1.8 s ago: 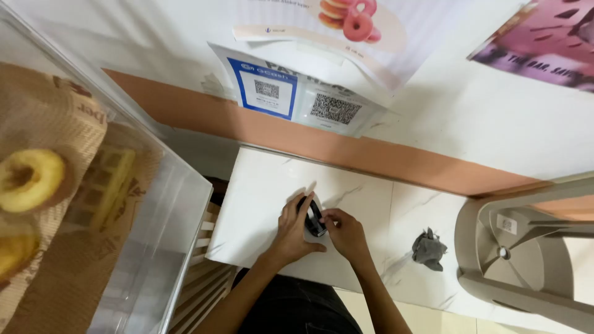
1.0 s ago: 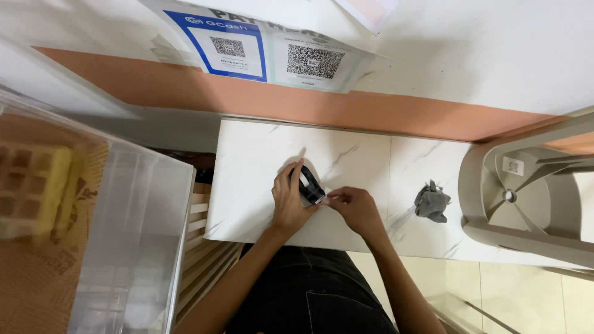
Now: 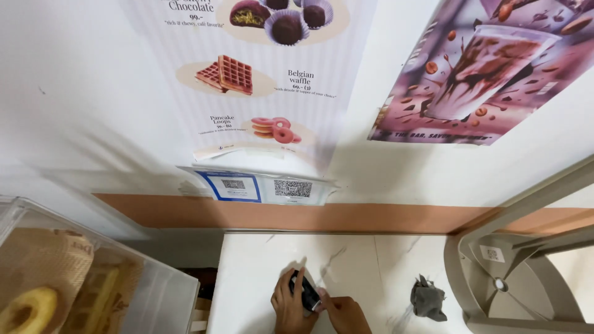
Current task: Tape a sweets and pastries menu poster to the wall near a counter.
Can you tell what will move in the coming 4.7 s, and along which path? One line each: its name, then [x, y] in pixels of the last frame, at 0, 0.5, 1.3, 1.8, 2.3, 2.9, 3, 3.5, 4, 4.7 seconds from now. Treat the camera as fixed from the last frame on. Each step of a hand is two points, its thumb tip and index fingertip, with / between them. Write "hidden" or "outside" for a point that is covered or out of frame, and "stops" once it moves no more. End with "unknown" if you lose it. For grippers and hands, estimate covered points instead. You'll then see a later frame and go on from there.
strip of clear tape: [325, 308] [325, 309] [345, 327] [346, 330] [346, 332] [346, 331] [345, 330] [343, 331] [344, 323] [345, 328]
left hand: [320, 312]/[301, 268] [323, 312]/[307, 272] [326, 312]/[307, 271] [330, 313]/[333, 318] [329, 310]/[332, 316] [329, 313]/[330, 318] [326, 313]/[331, 316] [326, 314]/[329, 315] [324, 311]/[325, 311] [326, 314]/[324, 313]
right hand: [321, 288]/[321, 312] [321, 309]/[329, 314] outside outside outside outside outside outside [370, 330]/outside [364, 307]/[373, 323]

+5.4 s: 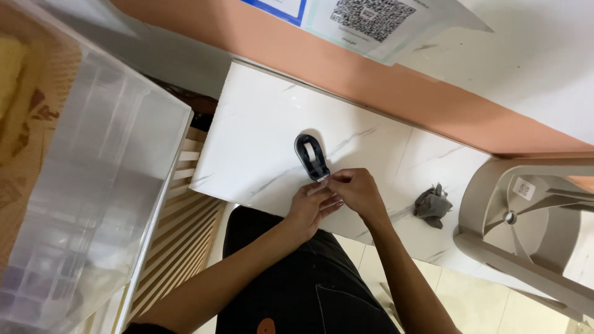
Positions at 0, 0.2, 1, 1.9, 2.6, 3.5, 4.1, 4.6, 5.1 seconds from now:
strip of clear tape: [325, 186] [325, 186] [434, 188] outside hidden hidden hidden hidden hidden
left hand: [329, 188]/[322, 184] [330, 192]/[322, 185] [432, 226]/[426, 176] [492, 195]/[501, 186] unknown
right hand: [329, 182]/[330, 183] [328, 182]/[331, 181] [443, 201]/[442, 192] unknown

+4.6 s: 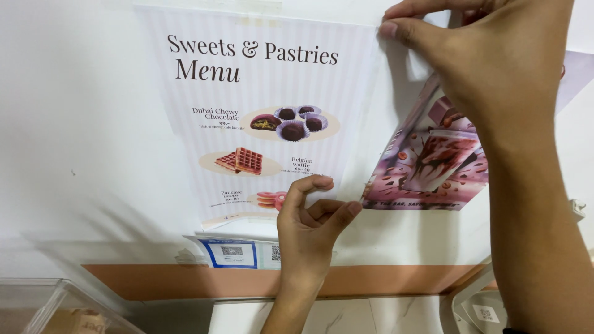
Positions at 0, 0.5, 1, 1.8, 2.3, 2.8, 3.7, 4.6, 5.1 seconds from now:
strip of clear tape: [369, 111] [368, 112] [371, 111] [364, 114] [365, 113] [364, 116] [364, 118] [360, 121] [355, 126]
left hand: [355, 207]/[332, 184] [352, 207]/[330, 186] [356, 211]/[333, 190] [344, 211]/[327, 190] [328, 125]/[334, 114] [345, 127]/[363, 82] [338, 188]/[354, 140] [308, 135]/[361, 66] [308, 129]/[365, 55]
right hand: [402, 33]/[404, 17] [400, 33]/[404, 22] [404, 33]/[416, 31] [355, 189]/[354, 185] [358, 191]/[357, 184] [352, 194]/[369, 187] [351, 195]/[369, 192] [350, 193]/[371, 188] [345, 201]/[366, 194]

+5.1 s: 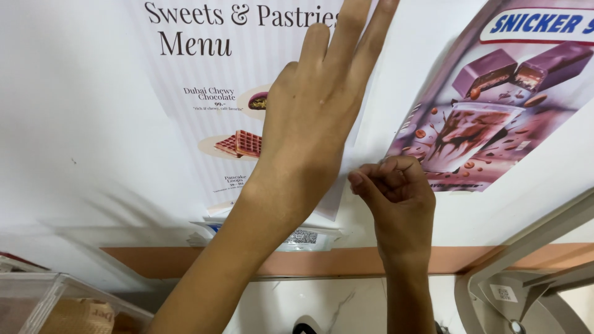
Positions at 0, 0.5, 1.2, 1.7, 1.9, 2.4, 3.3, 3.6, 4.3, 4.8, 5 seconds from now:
strip of clear tape: [368, 93] [369, 97] [377, 94] [381, 95] [381, 96] [378, 91] [376, 86] [373, 89] [372, 87] [367, 90] [367, 91]
left hand: [313, 98]/outside [313, 108]/[375, 7] [316, 101]/outside [311, 101]/[378, 15] [317, 107]/[381, 17] [316, 124]/[380, 34] [336, 140]/[358, 95] [339, 115]/[359, 80] [328, 78]/[368, 20] [350, 109]/[360, 59] [349, 116]/[355, 79]

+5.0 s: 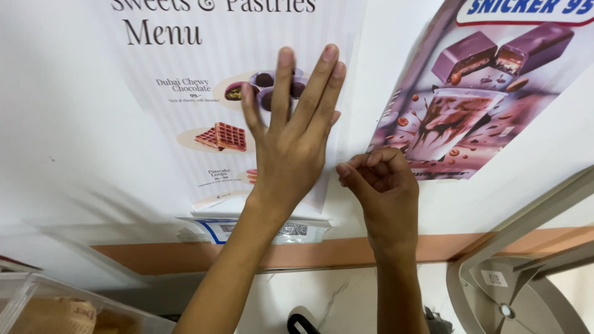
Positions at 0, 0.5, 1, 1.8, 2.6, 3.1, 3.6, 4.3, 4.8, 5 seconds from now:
strip of clear tape: [353, 78] [350, 76] [348, 79] [347, 84] [345, 88] [344, 88] [344, 85] [351, 72] [337, 88] [337, 88]
left hand: [333, 105]/[337, 64] [326, 150]/[339, 87] [326, 150]/[340, 88] [318, 160]/[338, 88] [315, 163]/[334, 85] [315, 161]/[334, 84] [314, 153]/[334, 82] [313, 149]/[349, 83] [320, 165]/[333, 83] [324, 128]/[331, 51]
right hand: [345, 169]/[368, 165] [342, 163]/[369, 159] [337, 157]/[368, 157] [334, 157]/[364, 158] [336, 161]/[371, 169] [332, 157]/[369, 166] [330, 153]/[368, 161] [331, 156]/[374, 159] [411, 29]/[428, 17] [406, 36]/[415, 25]

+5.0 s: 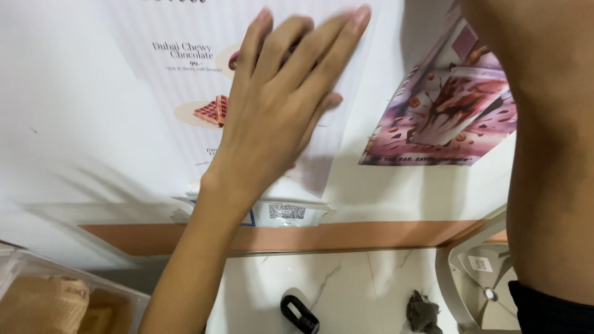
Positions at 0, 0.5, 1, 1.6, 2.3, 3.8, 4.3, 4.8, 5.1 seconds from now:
left hand: [339, 108]/[358, 20] [321, 96]/outside [313, 92]/[353, 17] [327, 150]/[331, 71] [331, 165]/[325, 95] [270, 23]/outside [291, 108]/[239, 50] [331, 83]/[345, 34] [281, 117]/[277, 79]
right hand: [441, 7]/outside [421, 40]/[414, 22] [392, 92]/[382, 43] [379, 151]/[362, 113] [359, 190]/[347, 153] [403, 40]/outside [352, 164]/[356, 117] [332, 75]/outside [302, 110]/[316, 51]

